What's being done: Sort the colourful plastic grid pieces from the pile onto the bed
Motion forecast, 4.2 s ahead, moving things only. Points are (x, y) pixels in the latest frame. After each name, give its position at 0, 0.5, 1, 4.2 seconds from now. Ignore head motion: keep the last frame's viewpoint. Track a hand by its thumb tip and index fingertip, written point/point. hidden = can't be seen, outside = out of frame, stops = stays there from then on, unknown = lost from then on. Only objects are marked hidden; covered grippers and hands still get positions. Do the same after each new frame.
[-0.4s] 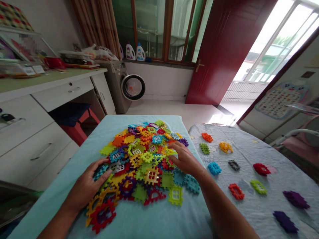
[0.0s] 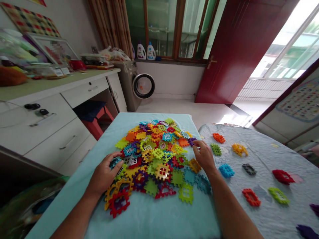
orange square grid piece: (183, 142) (183, 142) (183, 142) (219, 137)
right hand: (194, 145)/(191, 144) (190, 149)/(186, 147) (189, 152)/(181, 146) (210, 149)/(212, 146)

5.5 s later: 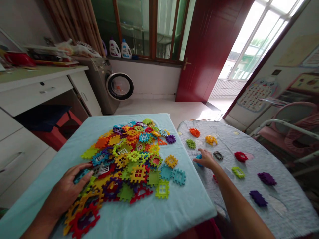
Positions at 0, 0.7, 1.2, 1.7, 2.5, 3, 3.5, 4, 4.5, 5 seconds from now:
green grid piece with round hole: (156, 161) (156, 161) (156, 161) (156, 161) (156, 161) (156, 154) (162, 151) (161, 150) (163, 150) (164, 151)
right hand: (195, 158)/(198, 150) (197, 160)/(197, 154) (201, 142)/(203, 140) (204, 142)/(206, 140) (166, 165)/(154, 163) (159, 155)/(157, 157) (164, 149)/(163, 145) (163, 151)/(163, 146) (168, 149)/(166, 147) (161, 154)/(167, 148)

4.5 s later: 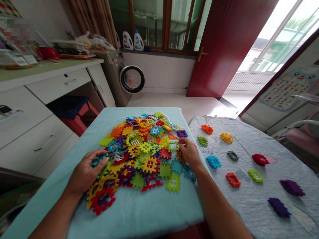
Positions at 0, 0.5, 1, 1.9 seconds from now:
green grid piece with round hole: (174, 145) (175, 145) (175, 145) (204, 140)
right hand: (179, 144)/(177, 141) (172, 148)/(178, 142) (172, 150)/(178, 142) (207, 146)/(212, 142)

